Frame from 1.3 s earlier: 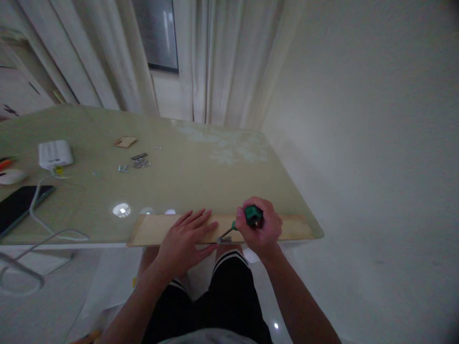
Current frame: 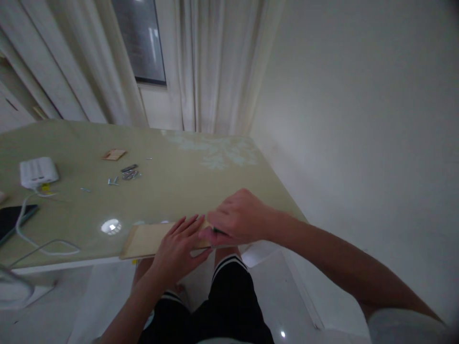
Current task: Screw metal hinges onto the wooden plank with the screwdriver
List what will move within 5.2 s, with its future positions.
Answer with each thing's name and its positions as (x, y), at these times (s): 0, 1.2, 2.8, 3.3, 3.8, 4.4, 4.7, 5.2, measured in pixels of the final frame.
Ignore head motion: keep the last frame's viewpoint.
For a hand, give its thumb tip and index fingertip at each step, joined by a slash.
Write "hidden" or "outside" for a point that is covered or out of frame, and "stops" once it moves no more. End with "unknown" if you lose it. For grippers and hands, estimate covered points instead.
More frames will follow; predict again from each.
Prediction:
green-handled screwdriver: (216, 232) (216, 231) (218, 229) (219, 227) (217, 223) (227, 219) (223, 219) (222, 218)
long wooden plank: (214, 236) (221, 235) (217, 235) (220, 233) stops
left hand: (207, 247)/(210, 230) (210, 246)/(213, 230) (218, 242)/(217, 232) (220, 243)/(220, 235) (213, 238)/(217, 235) (219, 238)/(218, 243) (222, 248)/(222, 241) (221, 243)/(215, 247)
right hand: (201, 231)/(219, 222) (203, 226)/(217, 213) (194, 222)/(204, 217) (199, 213)/(210, 210) (193, 222)/(199, 226) (208, 206)/(218, 225) (215, 186)/(218, 211) (226, 188)/(215, 215)

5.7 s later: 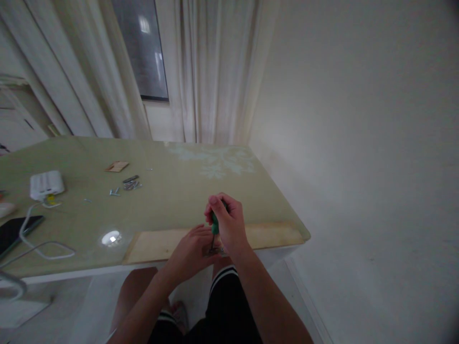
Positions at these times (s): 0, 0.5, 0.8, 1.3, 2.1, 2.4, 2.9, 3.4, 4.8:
green-handled screwdriver: (215, 226) (215, 232) (211, 232) (230, 228) (218, 223) (220, 226) (213, 232) (212, 224) (225, 225)
left hand: (220, 252)/(213, 253) (217, 252)/(214, 250) (219, 257)/(220, 245) (218, 248)/(219, 252) (219, 250)/(218, 252) (218, 250)/(217, 252) (215, 246)/(218, 239) (216, 248)/(218, 245) (214, 246)/(216, 249)
right hand: (209, 197)/(210, 213) (205, 215)/(207, 226) (216, 216)/(204, 246) (214, 212)/(219, 229) (208, 201)/(215, 214) (203, 216)/(212, 233) (186, 234)/(205, 245) (188, 222)/(198, 208) (202, 212)/(210, 214)

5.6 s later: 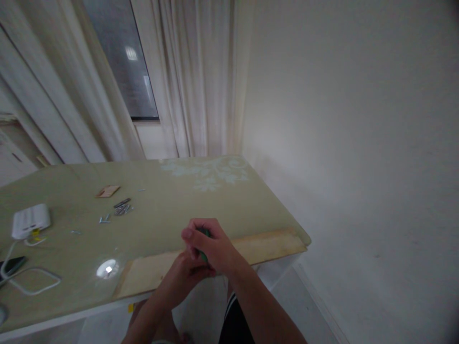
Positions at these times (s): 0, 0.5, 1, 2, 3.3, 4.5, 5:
green-handled screwdriver: (204, 247) (209, 240) (211, 232) (218, 236) (208, 243) (209, 233) (209, 248)
right hand: (181, 231)/(192, 246) (191, 222)/(202, 236) (189, 222)/(202, 232) (203, 219)/(208, 228) (185, 248)/(197, 249) (189, 225)/(203, 232) (196, 270)/(206, 248)

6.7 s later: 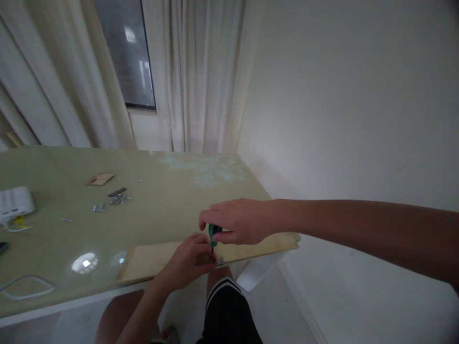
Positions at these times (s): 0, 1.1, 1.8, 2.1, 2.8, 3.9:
green-handled screwdriver: (214, 235) (218, 231) (219, 237) (221, 242) (215, 238) (217, 239)
right hand: (213, 242)/(202, 231) (208, 239)/(213, 225) (211, 238)/(212, 227) (210, 238)/(219, 226) (211, 241)/(206, 235) (208, 237)/(214, 224)

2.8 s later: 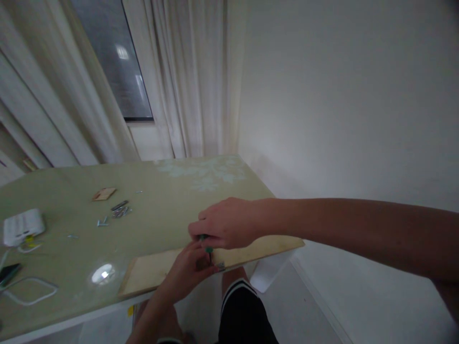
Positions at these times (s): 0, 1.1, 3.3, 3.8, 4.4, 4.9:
right hand: (203, 248)/(200, 242) (200, 243)/(208, 229) (199, 251)/(199, 236) (201, 247)/(209, 231) (200, 238)/(197, 232) (201, 254)/(205, 240)

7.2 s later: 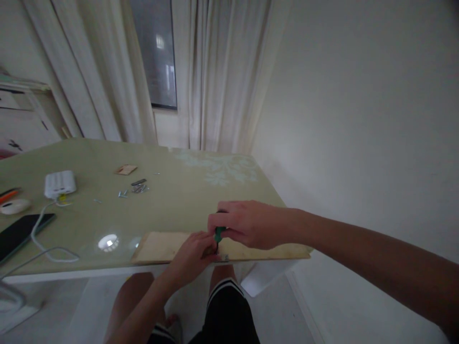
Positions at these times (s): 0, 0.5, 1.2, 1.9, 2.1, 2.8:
green-handled screwdriver: (219, 231) (223, 229) (220, 236) (230, 229) (228, 232) (226, 236)
right hand: (220, 235)/(214, 232) (219, 230)/(206, 215) (219, 240)/(217, 231) (234, 229)/(230, 223) (231, 232)/(228, 227) (228, 241)/(226, 234)

